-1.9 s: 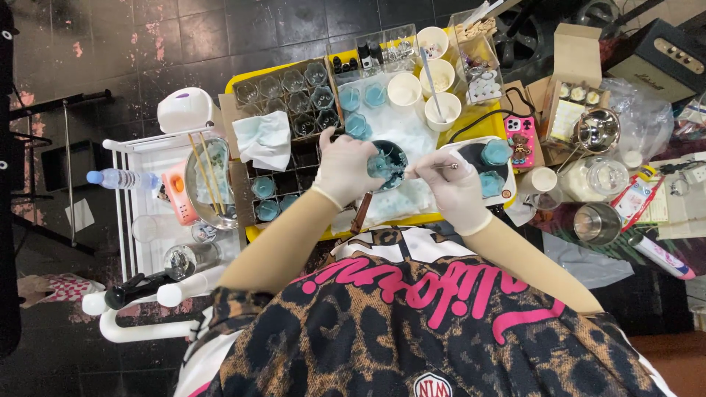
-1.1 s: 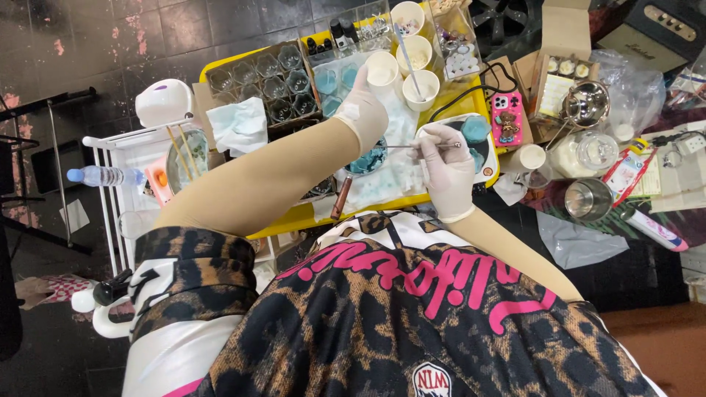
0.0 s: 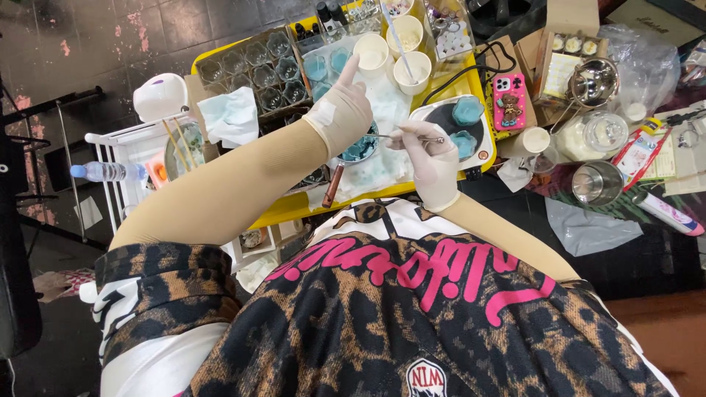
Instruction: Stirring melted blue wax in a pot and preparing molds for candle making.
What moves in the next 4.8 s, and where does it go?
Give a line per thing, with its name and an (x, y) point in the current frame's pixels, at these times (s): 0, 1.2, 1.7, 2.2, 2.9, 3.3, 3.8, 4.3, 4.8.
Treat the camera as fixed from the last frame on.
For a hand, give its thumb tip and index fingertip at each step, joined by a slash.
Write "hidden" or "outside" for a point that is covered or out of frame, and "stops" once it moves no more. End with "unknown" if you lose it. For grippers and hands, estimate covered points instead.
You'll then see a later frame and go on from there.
thin metal stirring rod: (402, 137) (410, 125) (415, 128) (417, 128) (416, 128) (417, 125) (408, 142) (413, 152) (420, 154)
hexagonal glass candle cup: hidden (344, 123) (346, 126) (347, 127) (347, 127) (347, 126) (333, 122) (333, 132) (332, 139)
left hand: (340, 123)/(338, 121) (333, 136)/(343, 129) (337, 136)/(344, 132) (337, 135)/(345, 132) (339, 134)/(347, 130) (338, 136)/(347, 131) (328, 138)/(329, 117) (331, 151)/(329, 123) (332, 148)/(330, 129)
right hand: (407, 136)/(401, 128) (432, 115)/(434, 105) (437, 120)/(439, 108) (438, 120)/(440, 109) (438, 121)/(442, 109) (442, 117)/(444, 106) (427, 136)/(423, 124) (440, 148)/(436, 138) (447, 153)/(443, 141)

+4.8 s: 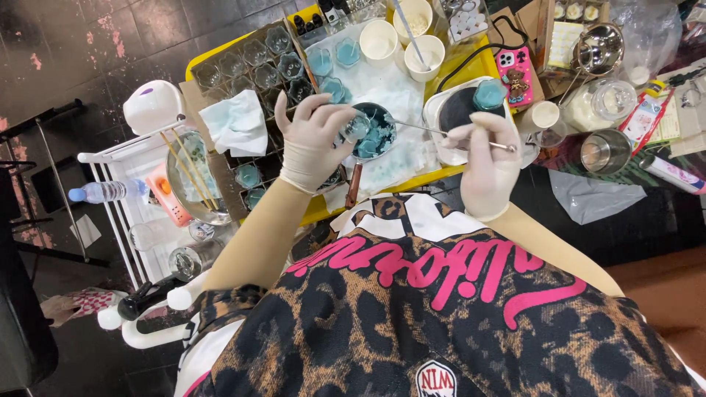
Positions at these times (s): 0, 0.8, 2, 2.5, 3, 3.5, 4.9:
thin metal stirring rod: (447, 133) (419, 141) (402, 170) (404, 164) (408, 162) (409, 156) (421, 130)
hexagonal glass candle cup: (355, 127) (354, 129) (349, 114) (350, 113) (350, 113) (350, 112) (359, 135)
left hand: (356, 136)/(353, 117) (355, 136)/(346, 125) (344, 124)/(349, 112) (348, 129)/(348, 112) (349, 123)/(347, 112) (343, 119)/(347, 114) (369, 158)/(357, 128)
right hand: (474, 130)/(470, 118) (449, 143)/(447, 132) (420, 184)/(401, 183) (424, 175)/(409, 177) (426, 172)/(416, 175) (430, 169)/(420, 174) (436, 119)/(431, 102)

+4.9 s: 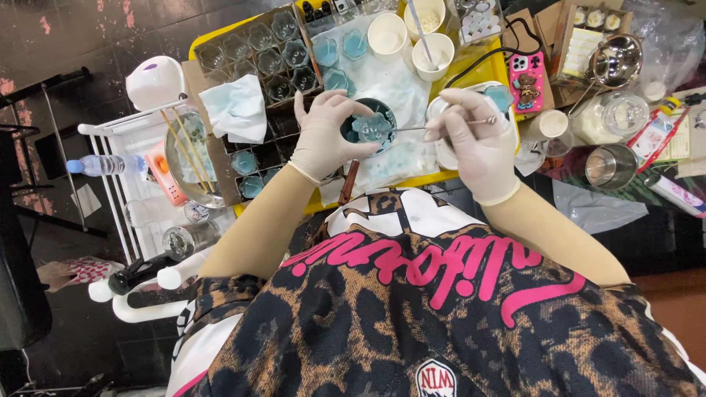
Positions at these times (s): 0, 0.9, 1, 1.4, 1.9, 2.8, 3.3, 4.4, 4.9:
thin metal stirring rod: (432, 128) (441, 142) (448, 143) (449, 150) (439, 149) (437, 146) (436, 159) stops
hexagonal glass candle cup: (367, 128) (393, 137) (393, 138) (393, 137) (392, 134) (389, 132) stops
left hand: (376, 152)/(367, 120) (392, 155)/(396, 128) (391, 155)/(395, 129) (392, 155)/(395, 128) (396, 154)/(388, 125) (394, 144)/(387, 120) (390, 145)/(381, 124) stops
right hand: (449, 118)/(445, 100) (452, 148)/(444, 144) (456, 143)/(449, 143) (463, 146)/(456, 148) (448, 148)/(440, 144) (449, 142)/(440, 136) (445, 172)/(439, 174) (452, 190)/(441, 192) (449, 176)/(446, 176)

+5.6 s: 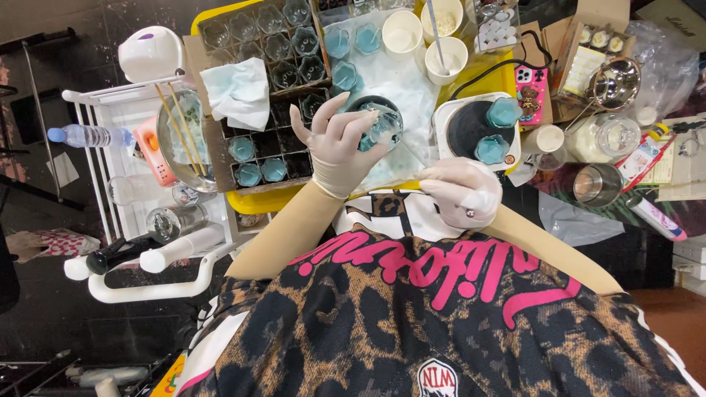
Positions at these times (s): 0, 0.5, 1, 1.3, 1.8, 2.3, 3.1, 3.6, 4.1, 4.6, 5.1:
thin metal stirring rod: (427, 169) (443, 134) (446, 141) (440, 142) (421, 142) (413, 144) (413, 143) (443, 122) (447, 124) (450, 127) (440, 141)
hexagonal glass candle cup: (382, 127) (372, 115) (374, 111) (376, 108) (379, 104) (371, 111) (368, 112) (376, 113) (378, 112) (343, 96) (289, 108)
left hand: (386, 135)/(374, 120) (370, 128)/(370, 109) (351, 105)/(356, 101) (361, 107)/(364, 104) (359, 111)/(365, 108) (351, 111)/(359, 111) (359, 118)/(368, 115) (368, 117)/(375, 121) (369, 119)/(377, 127) (347, 102)/(342, 82) (306, 120)/(282, 100)
right hand: (428, 183)/(429, 184) (481, 135)/(476, 123) (474, 141)/(468, 130) (461, 140)/(455, 130) (438, 145)/(429, 140) (425, 151)/(417, 145) (427, 148)/(419, 145) (473, 110)/(465, 102) (484, 107)/(475, 101) (476, 112)/(467, 107) (457, 132)/(448, 126)

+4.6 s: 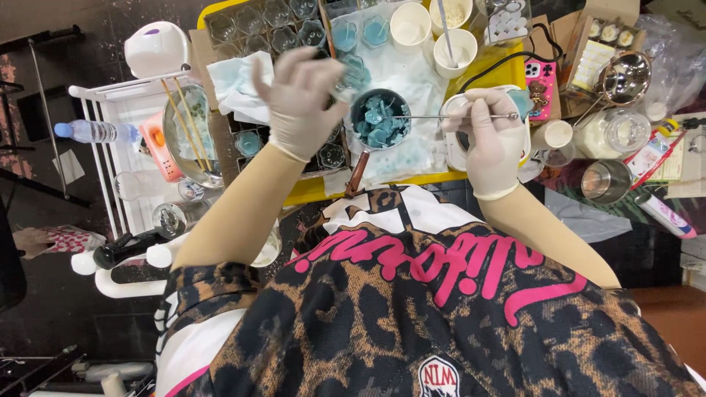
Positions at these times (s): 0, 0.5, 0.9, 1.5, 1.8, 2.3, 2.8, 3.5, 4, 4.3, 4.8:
thin metal stirring rod: (452, 117) (442, 132) (446, 124) (570, 122) (618, 148) (597, 153) (573, 152) (550, 154) (534, 142) (544, 141) (511, 132)
hexagonal glass candle cup: (344, 85) (292, 99) stops
hexagonal glass candle cup: (508, 137) (508, 137) (508, 137) (508, 137) (508, 137) (508, 137) (508, 137) (492, 137) (493, 141) (490, 139) (450, 136)
left hand: (349, 93)/(343, 72) (307, 113)/(284, 92) (308, 116)/(286, 104) (387, 137)/(371, 117) (480, 170)/(465, 133) (485, 161)/(481, 130) (453, 156)/(470, 130) (476, 163)/(470, 127) (474, 165)/(474, 128) (475, 164)/(473, 128) (444, 154)/(435, 125)
right hand: (479, 102)/(470, 96) (459, 123)/(451, 117) (469, 120)/(459, 110) (636, 121)/(605, 109) (697, 157)/(666, 146) (652, 148)/(630, 137) (619, 145)/(594, 136) (569, 145)/(552, 137) (535, 131)/(522, 123) (558, 130)/(544, 120) (525, 117)/(507, 108)

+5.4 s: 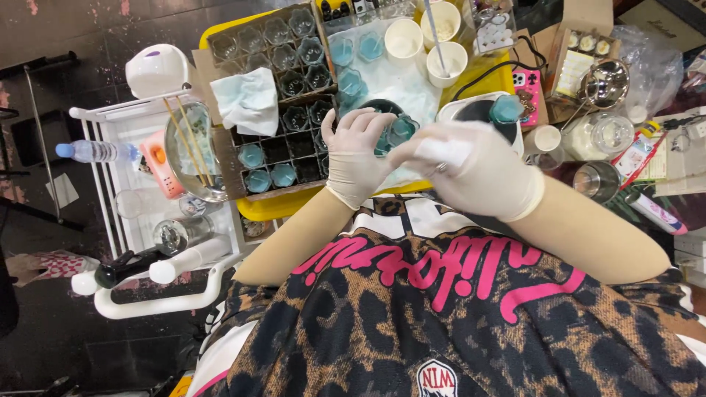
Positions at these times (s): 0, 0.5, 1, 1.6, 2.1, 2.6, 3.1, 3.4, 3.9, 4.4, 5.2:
thin metal stirring rod: (420, 151) (416, 141) (414, 160) (422, 157) (403, 151) (378, 129) (386, 129) (397, 127) (406, 125) (420, 117) (407, 128)
hexagonal glass candle cup: (402, 130) (391, 131) (393, 135) (383, 148) (371, 146) (340, 131) (345, 121) hidden hidden hidden (342, 115)
left hand: (409, 153)/(394, 119) (405, 156)/(390, 122) (397, 159)/(390, 123) (391, 170)/(383, 135) (382, 168)/(372, 133) (348, 151)/(335, 120) (329, 149)/(320, 126) (330, 135)/(327, 120) (348, 125)/(350, 109) (335, 127)/(340, 119) (335, 115)/(336, 117)
right hand: (418, 161)/(398, 157) (405, 154)/(391, 148) (410, 173)/(392, 169) (421, 170)/(410, 163) (400, 165)/(393, 158) (379, 131)/(369, 133) (394, 128)/(383, 126) (406, 121)/(396, 121) (421, 115)/(409, 113) (445, 104)/(430, 100) (430, 124)/(418, 119)

